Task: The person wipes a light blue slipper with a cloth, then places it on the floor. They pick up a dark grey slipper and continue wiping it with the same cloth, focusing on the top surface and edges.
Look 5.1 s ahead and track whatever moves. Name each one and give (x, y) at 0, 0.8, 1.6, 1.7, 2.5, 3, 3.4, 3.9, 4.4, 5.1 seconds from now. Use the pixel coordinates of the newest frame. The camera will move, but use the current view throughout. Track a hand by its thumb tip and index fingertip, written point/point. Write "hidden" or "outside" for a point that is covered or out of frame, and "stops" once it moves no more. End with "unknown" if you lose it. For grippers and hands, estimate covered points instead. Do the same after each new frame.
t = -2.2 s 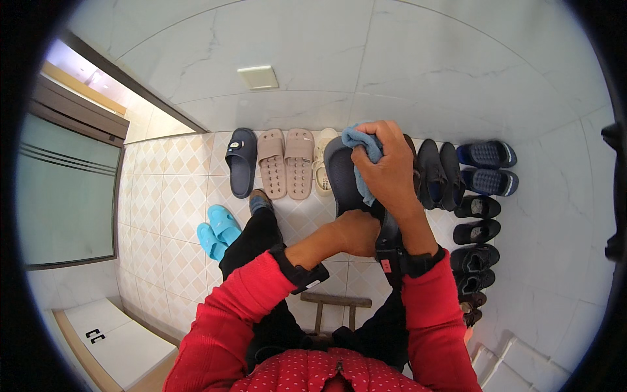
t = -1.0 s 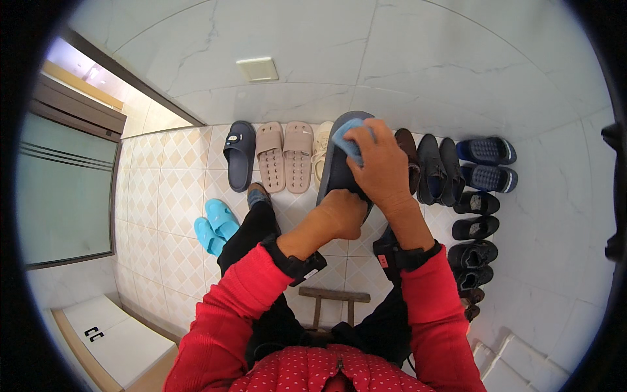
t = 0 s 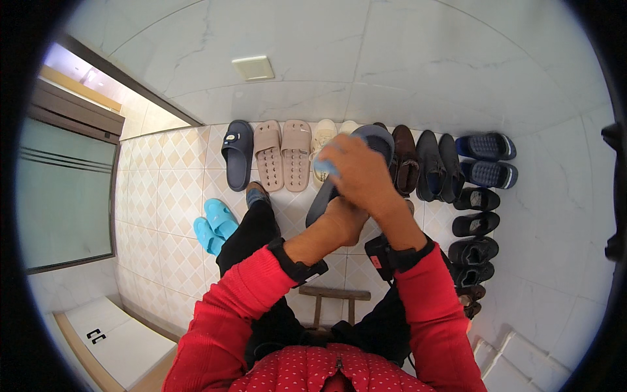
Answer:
dark grey slipper: (351, 171) (354, 173) (341, 166) (342, 150) (343, 133) (322, 117) (322, 115) (328, 108) (322, 119) (328, 130)
light blue cloth: (327, 164) (387, 140) (346, 151) (345, 163) (393, 143) (375, 135) (373, 121) (386, 118) (375, 116) (397, 117)
left hand: (353, 228)/(363, 213) (348, 223)/(348, 220) (346, 212)/(347, 209) (343, 207)/(344, 205) (359, 193)/(351, 183) (363, 173)/(353, 166) (365, 174)/(353, 172) (358, 149)/(351, 137) (361, 164)/(348, 162) (377, 171)/(370, 150)
right hand: (335, 166)/(330, 154) (392, 127)/(397, 114) (357, 162)/(350, 149) (356, 165)/(351, 152) (395, 130)/(399, 115) (375, 136)/(381, 109) (373, 133)/(381, 105) (379, 130)/(388, 107) (374, 135)/(383, 110) (402, 118)/(409, 98)

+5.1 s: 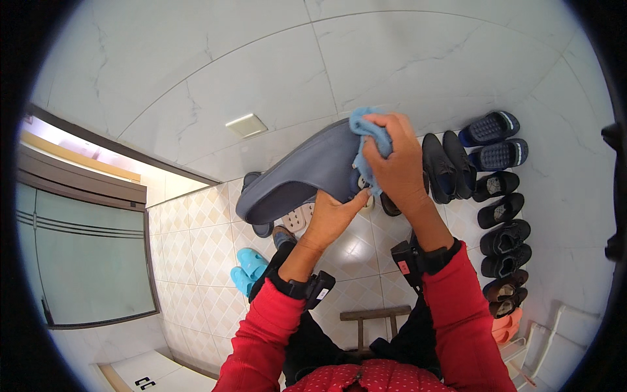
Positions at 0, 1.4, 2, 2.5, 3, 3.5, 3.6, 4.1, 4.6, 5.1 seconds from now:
dark grey slipper: (315, 169) (326, 166) (321, 171) (313, 171) (322, 172) (309, 168) (311, 169) (317, 174) (327, 176) (323, 181)
light blue cloth: (368, 140) (403, 123) (373, 131) (363, 136) (378, 139) (377, 141) (377, 141) (372, 140) (398, 130) (367, 145)
left hand: (368, 193)/(359, 175) (354, 185)/(347, 164) (347, 184)/(339, 159) (344, 182)/(336, 157) (350, 189)/(342, 163) (330, 179)/(323, 155) (333, 180)/(326, 156) (341, 183)/(336, 158) (350, 189)/(344, 165) (364, 200)/(359, 176)
right hand: (373, 139)/(374, 119) (401, 109)/(411, 99) (376, 139)/(373, 113) (370, 145)/(362, 116) (379, 132)/(379, 112) (374, 145)/(375, 109) (374, 142)/(376, 108) (376, 139)/(379, 114) (387, 121)/(397, 112) (359, 140)/(371, 122)

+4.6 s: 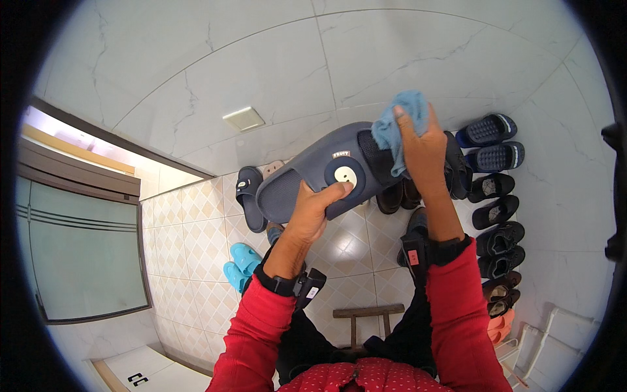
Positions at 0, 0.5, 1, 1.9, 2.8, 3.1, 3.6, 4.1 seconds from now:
dark grey slipper: (325, 171) (321, 176) (302, 163) (295, 165) (302, 165) (298, 161) (305, 159) (305, 164)
light blue cloth: (399, 127) (367, 141) (350, 151) (346, 149) (369, 137) (339, 149) (343, 152) (364, 134)
left hand: (349, 185)/(343, 161) (362, 196)/(357, 172) (352, 188)/(342, 159) (357, 185)/(345, 158) (346, 180)/(339, 160) (337, 176)/(330, 154) (320, 170)/(315, 153) (323, 169)/(320, 150)
right hand: (388, 118)/(398, 110) (359, 136)/(372, 118) (339, 158)/(349, 128) (327, 163)/(341, 130) (373, 117)/(361, 125) (335, 152)/(334, 135) (338, 153)/(335, 135) (376, 120)/(365, 119)

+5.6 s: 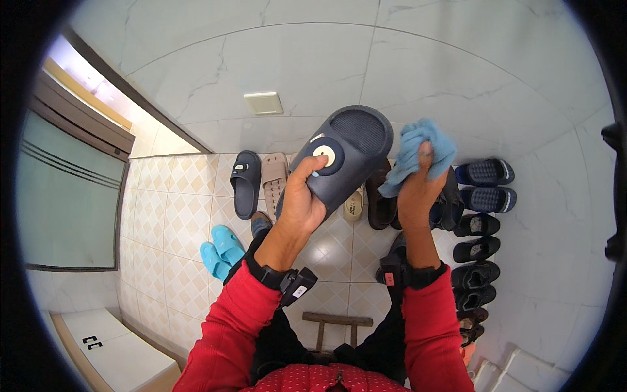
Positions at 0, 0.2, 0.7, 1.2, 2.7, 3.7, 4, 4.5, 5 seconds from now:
dark grey slipper: (336, 164) (331, 168) (342, 173) (345, 172) (353, 168) (344, 169) (356, 168) (332, 160) (344, 165)
light blue cloth: (419, 152) (356, 159) (376, 152) (366, 153) (407, 141) (417, 152) (435, 152) (352, 169) (375, 149)
left hand: (322, 158)/(331, 146) (321, 155)/(329, 144) (352, 173)/(350, 152) (341, 163)/(352, 151) (324, 153)/(348, 145) (366, 208)/(365, 183) (348, 175)/(348, 153) (311, 146)/(324, 137) (326, 155)/(339, 144)
right hand: (414, 145)/(416, 131) (351, 168)/(364, 140) (370, 150)/(385, 133) (361, 155)/(371, 133) (398, 143)/(412, 125) (421, 139)/(427, 131) (429, 140)/(435, 130) (356, 182)/(357, 153) (375, 162)/(380, 132)

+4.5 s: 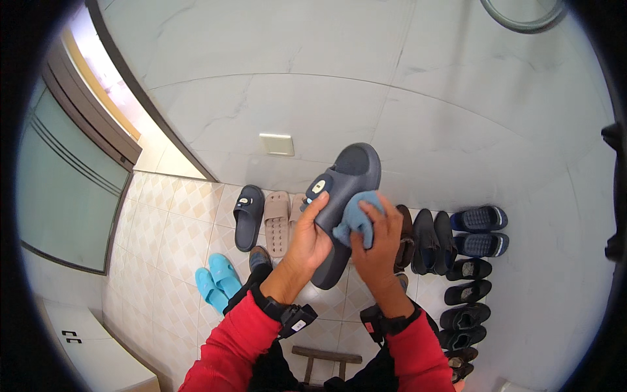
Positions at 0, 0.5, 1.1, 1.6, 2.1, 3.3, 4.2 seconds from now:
dark grey slipper: (340, 208) (350, 213) (343, 208) (345, 211) (351, 209) (329, 227) (337, 252)
light blue cloth: (358, 218) (379, 201) (363, 214) (373, 212) (390, 201) (370, 215) (336, 225)
left hand: (322, 194)/(334, 186) (335, 204)/(347, 194) (332, 202)/(340, 192) (341, 206)/(344, 194) (349, 210)/(351, 194) (358, 272)/(362, 261) (339, 299)/(341, 297)
right hand: (359, 229)/(363, 204) (378, 212)/(385, 186) (363, 225)/(366, 201) (373, 222)/(381, 197) (390, 209)/(397, 182) (375, 220)/(371, 202) (344, 232)/(337, 217)

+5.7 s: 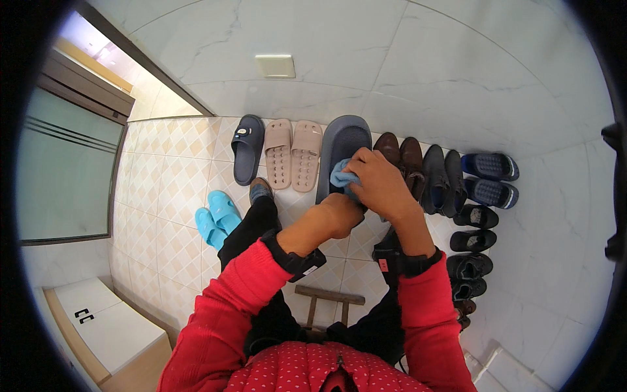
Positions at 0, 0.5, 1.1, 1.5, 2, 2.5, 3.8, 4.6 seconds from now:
dark grey slipper: (342, 162) (345, 166) (350, 162) (348, 168) (351, 169) (354, 155) (345, 133) (349, 137)
light blue cloth: (343, 174) (322, 181) (382, 153) (350, 142) (358, 134) (387, 135) (409, 120) (424, 120)
left hand: (344, 225)/(346, 223) (347, 228)/(358, 222) (350, 215)/(358, 205) (350, 215)/(358, 207) (351, 218)/(358, 210) (351, 208)/(358, 199) (373, 177)/(370, 155) (389, 179)/(383, 154)
right hand: (355, 183)/(346, 167) (334, 188)/(324, 173) (390, 140)/(396, 132) (361, 156)/(360, 140) (364, 150)/(363, 131) (393, 130)/(401, 119) (402, 125)/(416, 115) (419, 128)/(432, 113)

